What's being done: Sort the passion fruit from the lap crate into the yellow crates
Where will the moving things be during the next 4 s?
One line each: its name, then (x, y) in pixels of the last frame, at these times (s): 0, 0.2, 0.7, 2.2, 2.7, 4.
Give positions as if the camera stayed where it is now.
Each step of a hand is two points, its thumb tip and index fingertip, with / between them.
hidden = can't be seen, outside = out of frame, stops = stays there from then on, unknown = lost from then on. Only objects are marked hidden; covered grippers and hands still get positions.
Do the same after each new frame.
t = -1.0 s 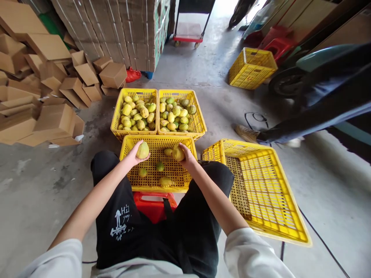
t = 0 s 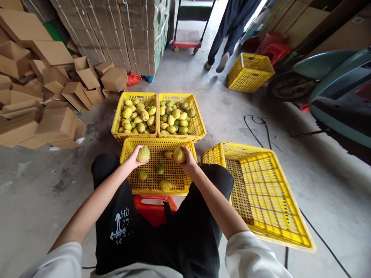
pale yellow-green oval fruit: (143, 154) (144, 156) (142, 157) (149, 171) (150, 170) hidden
orange-yellow oval fruit: (179, 154) (178, 154) (177, 154) (172, 161) (165, 182) hidden
left hand: (144, 145)/(145, 149) (148, 147)/(145, 149) (146, 148)/(142, 149) (160, 167)/(155, 169) (149, 175)/(150, 168) (136, 151)/(132, 135)
right hand: (181, 146)/(182, 147) (179, 144)/(179, 146) (180, 144)/(177, 146) (169, 152)/(169, 154) (165, 187)/(161, 181) (186, 155)/(182, 137)

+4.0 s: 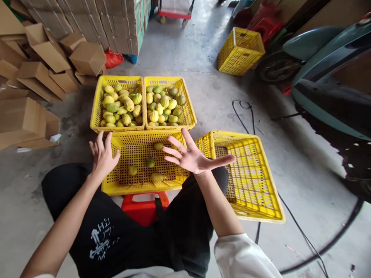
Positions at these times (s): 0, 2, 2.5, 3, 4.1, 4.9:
small yellow-green fruit: (133, 170) (131, 171) (134, 166) (130, 135) (136, 155) (137, 154)
large oblong yellow-green fruit: (158, 178) (155, 177) (153, 174) hidden (160, 160) (159, 158)
left hand: (118, 151)/(111, 132) (137, 170)/(134, 170) (138, 166)/(133, 165) (134, 137)/(129, 131) (131, 144)/(138, 148) (134, 142)/(140, 145)
right hand: (175, 157)/(170, 132) (157, 185)/(156, 177) (150, 180)/(154, 176) unknown

